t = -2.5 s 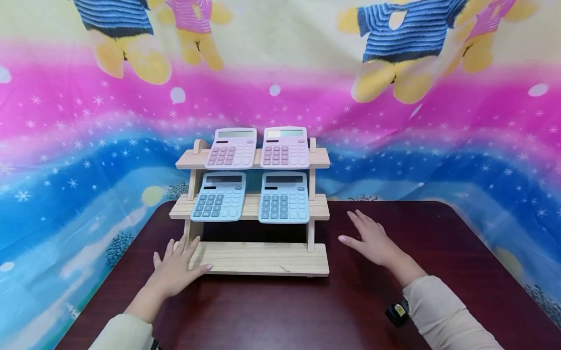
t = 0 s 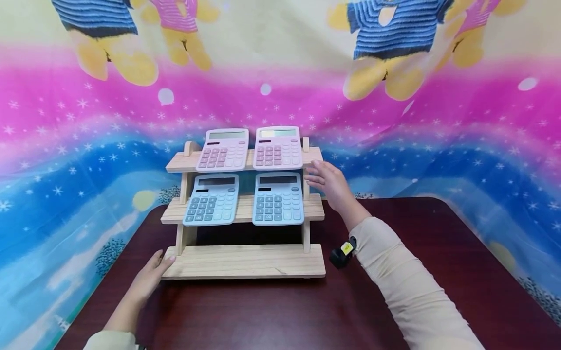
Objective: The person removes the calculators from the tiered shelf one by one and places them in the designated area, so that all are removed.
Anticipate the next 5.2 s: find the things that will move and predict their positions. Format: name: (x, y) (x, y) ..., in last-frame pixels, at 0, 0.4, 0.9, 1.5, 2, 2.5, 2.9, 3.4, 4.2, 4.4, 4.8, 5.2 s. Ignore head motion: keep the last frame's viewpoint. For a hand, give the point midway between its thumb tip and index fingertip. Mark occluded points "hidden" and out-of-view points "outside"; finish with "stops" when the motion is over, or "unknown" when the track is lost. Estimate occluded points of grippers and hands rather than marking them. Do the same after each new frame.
pink calculator: (278, 147) (278, 147) (278, 147) (278, 147) (277, 147) (278, 147) (278, 148) (282, 151) (302, 152) (306, 153) (322, 156) (339, 161)
left hand: (167, 253) (162, 257) (161, 258) (161, 261) (163, 266) stops
right hand: (315, 160) (312, 157) (308, 158) (304, 157) (302, 156) (301, 158) (303, 159) (308, 163) (331, 165) (337, 167) (355, 173) (371, 180)

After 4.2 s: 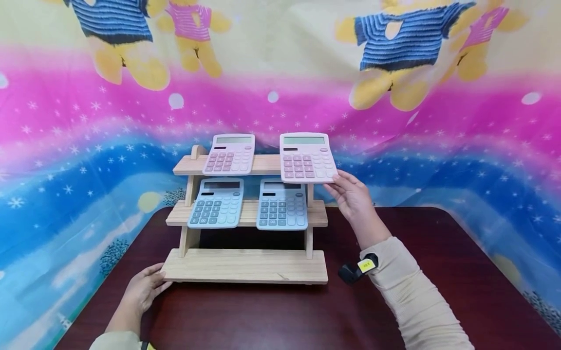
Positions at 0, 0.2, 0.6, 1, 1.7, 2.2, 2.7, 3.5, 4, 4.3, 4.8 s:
pink calculator: (308, 157) (313, 159) (328, 162) (344, 167) (359, 188) (364, 201) (362, 210) (357, 222) (354, 226) (354, 228) (352, 230)
right hand: (337, 172) (342, 174) (359, 179) (376, 187) (389, 208) (396, 221) (392, 229) (382, 236) (380, 240) stops

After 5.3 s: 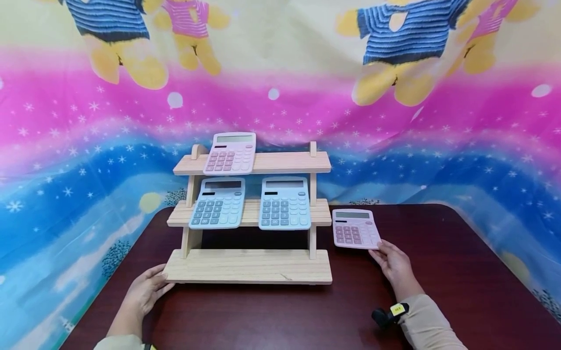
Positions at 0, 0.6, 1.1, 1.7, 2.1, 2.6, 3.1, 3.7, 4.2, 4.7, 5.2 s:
right hand: (382, 241) (385, 242) (384, 245) (383, 252) (392, 254) (387, 245) (377, 232) (367, 221) (358, 214) (338, 201) (312, 194)

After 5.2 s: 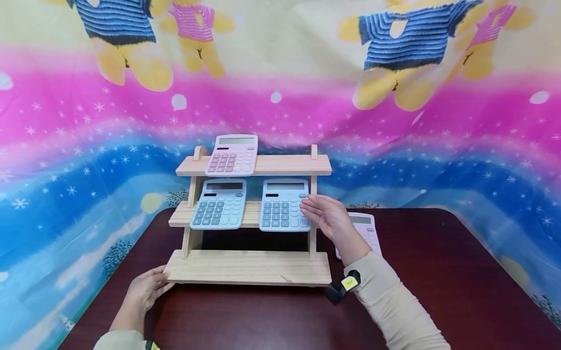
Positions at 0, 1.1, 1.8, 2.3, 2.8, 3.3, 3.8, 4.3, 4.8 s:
pink calculator: (232, 155) (232, 155) (232, 155) (232, 155) (232, 155) (232, 155) (234, 156) (244, 158) (249, 162)
right hand: (313, 196) (288, 179) (268, 175) (259, 171) (254, 169) (252, 168) (256, 168) (267, 171) (277, 175)

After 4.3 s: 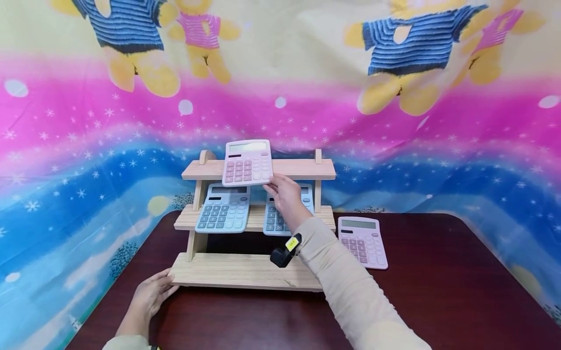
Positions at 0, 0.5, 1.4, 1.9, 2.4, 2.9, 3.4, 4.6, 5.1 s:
pink calculator: (248, 162) (253, 166) (277, 176) (293, 183) (319, 188) (340, 194) (363, 206) (401, 231) (414, 236)
right hand: (271, 175) (280, 179) (311, 193) (331, 202) (354, 210) (377, 217) (400, 231) (434, 255) (446, 259)

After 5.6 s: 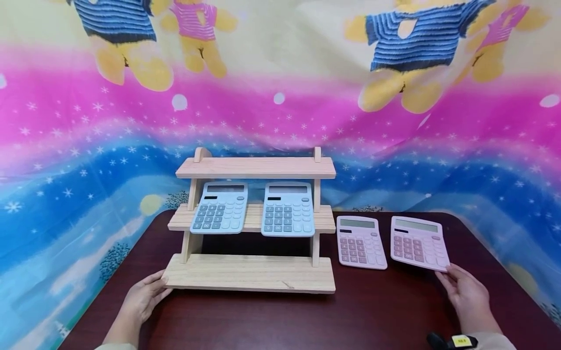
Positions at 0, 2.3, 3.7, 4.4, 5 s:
right hand: (451, 263) (461, 275) (428, 257) (400, 250) (376, 243)

